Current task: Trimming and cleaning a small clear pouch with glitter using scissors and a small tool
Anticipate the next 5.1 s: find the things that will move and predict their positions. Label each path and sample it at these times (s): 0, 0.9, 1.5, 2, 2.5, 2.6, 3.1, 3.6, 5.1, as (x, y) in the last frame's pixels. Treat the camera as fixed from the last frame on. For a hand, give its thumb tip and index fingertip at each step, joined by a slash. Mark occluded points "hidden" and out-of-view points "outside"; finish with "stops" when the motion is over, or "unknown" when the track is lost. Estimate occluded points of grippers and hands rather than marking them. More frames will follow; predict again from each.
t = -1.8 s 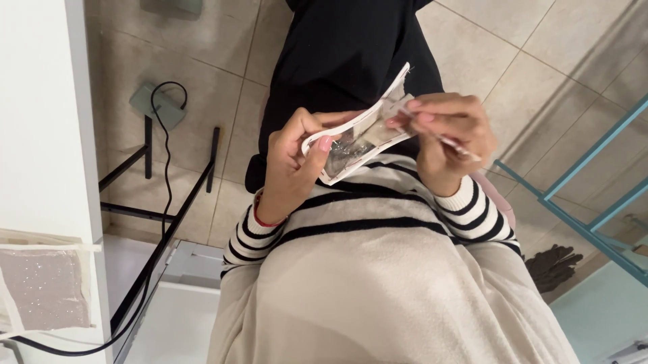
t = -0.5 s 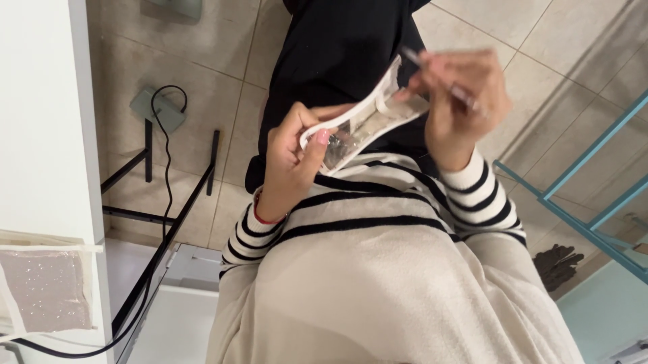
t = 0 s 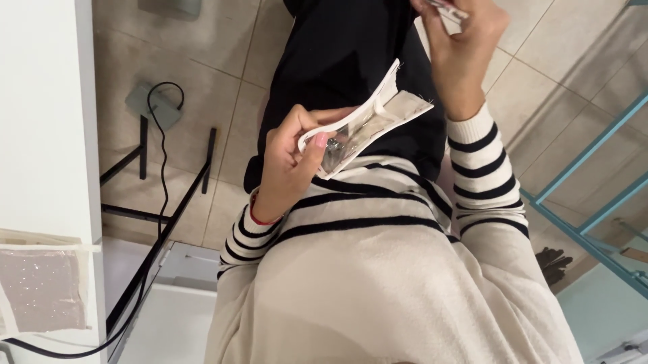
clear pouch with gold glitter panel: (358, 129) (340, 171) (336, 179) (337, 178) (338, 176) (335, 174) (335, 169) (334, 167) (333, 160)
small pink metal tweezers: (446, 9) (404, 158) (402, 172) (403, 170) (452, 134) (465, 108) (404, 157) (432, 134) (452, 11)
left hand: (326, 130)/(315, 147) (330, 173)/(331, 128) (339, 155)/(333, 143) (340, 153)/(324, 143) (336, 154)/(325, 142) (333, 151)/(317, 139) (332, 146)/(316, 133) (331, 146)/(312, 134) (327, 138)/(311, 127)
right hand: outside/(421, 0) (387, 162)/(380, 153) (394, 170)/(385, 162) (396, 169)/(383, 161) (441, 120)/(432, 124) (446, 93)/(448, 90) (395, 159)/(384, 151) (428, 125)/(433, 132) outside

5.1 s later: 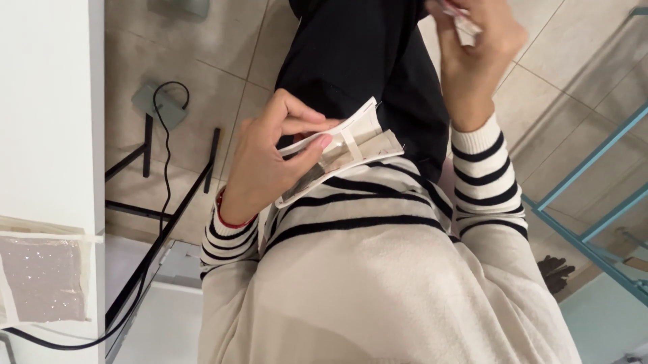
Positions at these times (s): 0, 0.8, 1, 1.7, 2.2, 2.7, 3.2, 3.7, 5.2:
small pink metal tweezers: (456, 15) (395, 148) (397, 148) (399, 151) (428, 128) (405, 144) (411, 135) (424, 129) (413, 133)
left hand: (331, 136)/(316, 125) (332, 133)/(318, 120) (335, 134)/(320, 123) (336, 139)/(321, 128) (336, 141)/(321, 128) (334, 139)/(317, 127) (330, 139)/(314, 129) (334, 144)/(319, 132) (325, 137)/(357, 125)
right hand: outside (383, 146)/(372, 138) (384, 141)/(375, 137) (392, 144)/(379, 140) (439, 131)/(412, 120) (389, 139)/(388, 134) (390, 133)/(393, 128) (412, 122)/(405, 126) (408, 131)/(392, 126)

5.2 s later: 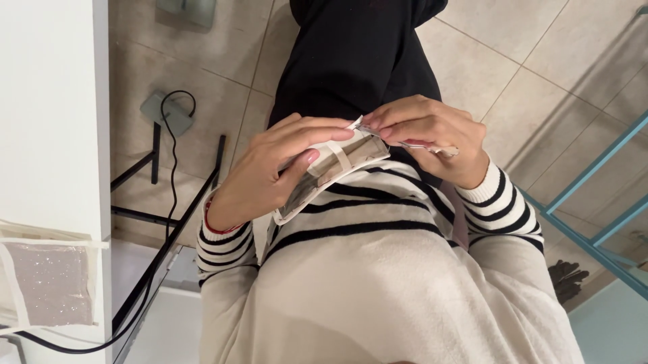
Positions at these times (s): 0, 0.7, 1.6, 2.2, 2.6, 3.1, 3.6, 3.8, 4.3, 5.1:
clear pouch with gold glitter panel: (330, 167) (329, 162) (350, 165) (335, 112) (355, 129) (348, 128) (347, 125) (348, 124) stops
small pink metal tweezers: (407, 143) (464, 72) (407, 149) (448, 90) (382, 59) (365, 88) (362, 89) (376, 85) (464, 18) (446, 88)
left hand: (321, 148)/(352, 135) (315, 145)/(345, 140) (345, 199)/(346, 188) (328, 54)/(296, 80) (343, 77)/(341, 78) (328, 71)/(327, 66) (325, 67)/(327, 68) (325, 68)/(326, 66) (296, 75)/(292, 46) (269, 63)/(301, 27)
right hand: (402, 141)/(387, 136) (449, 51)/(450, 53) (366, 145)/(357, 144) (422, 90)/(404, 84) (362, 57)/(357, 50) (346, 82)/(356, 70) (345, 84)/(353, 77) (357, 72)/(363, 78) outside (430, 81)/(438, 76)

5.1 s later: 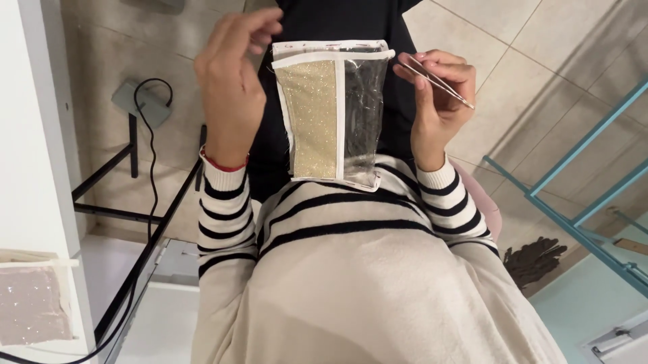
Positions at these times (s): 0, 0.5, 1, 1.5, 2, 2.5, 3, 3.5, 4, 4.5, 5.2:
clear pouch with gold glitter panel: (332, 116) (337, 120) (334, 122) (329, 116) (336, 127) (336, 129) (326, 127) (330, 130) (332, 132) (329, 129) (330, 134)
small pink metal tweezers: (437, 81) (428, 69) (429, 67) (430, 62) (405, 110) (407, 114) (421, 23) (382, 110) (388, 108) (435, 34) (374, 110)
left hand: (243, 54)/(276, 14) (321, 65)/(329, 31) (290, 55)/(305, 30) (267, 41)/outside (358, 68)/(351, 74) (364, 76)/(365, 69) (322, 71)/(325, 67) (325, 75)/(331, 73) (328, 78)/(336, 72) (316, 73)/(326, 72) (312, 73)/(321, 72)
right hand: (421, 74)/(429, 68) (411, 64)/(419, 59) (413, 63)/(423, 57) (418, 60)/(425, 53) (394, 104)/(403, 95) (390, 96)/(396, 99) (403, 7)/outside (367, 95)/(371, 93) (370, 90)/(375, 93) (416, 9)/(420, 6) (358, 90)/(360, 93)

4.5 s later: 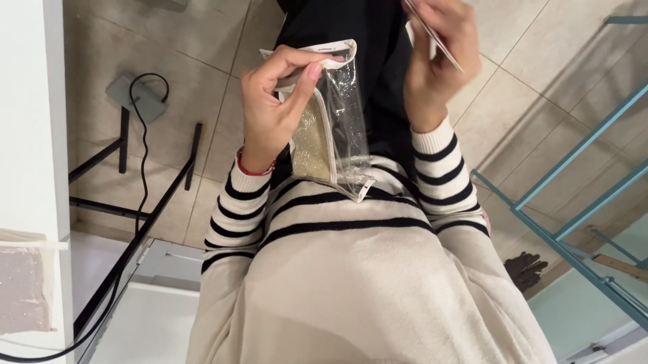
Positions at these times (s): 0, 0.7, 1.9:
small pink metal tweezers: (433, 36) (374, 105) (388, 100)
left hand: (321, 66)/(330, 66) (317, 65)/(325, 65) (307, 66)/(317, 65)
right hand: (417, 12)/(421, 9) (358, 86)/(361, 87) (368, 80)/(374, 84)

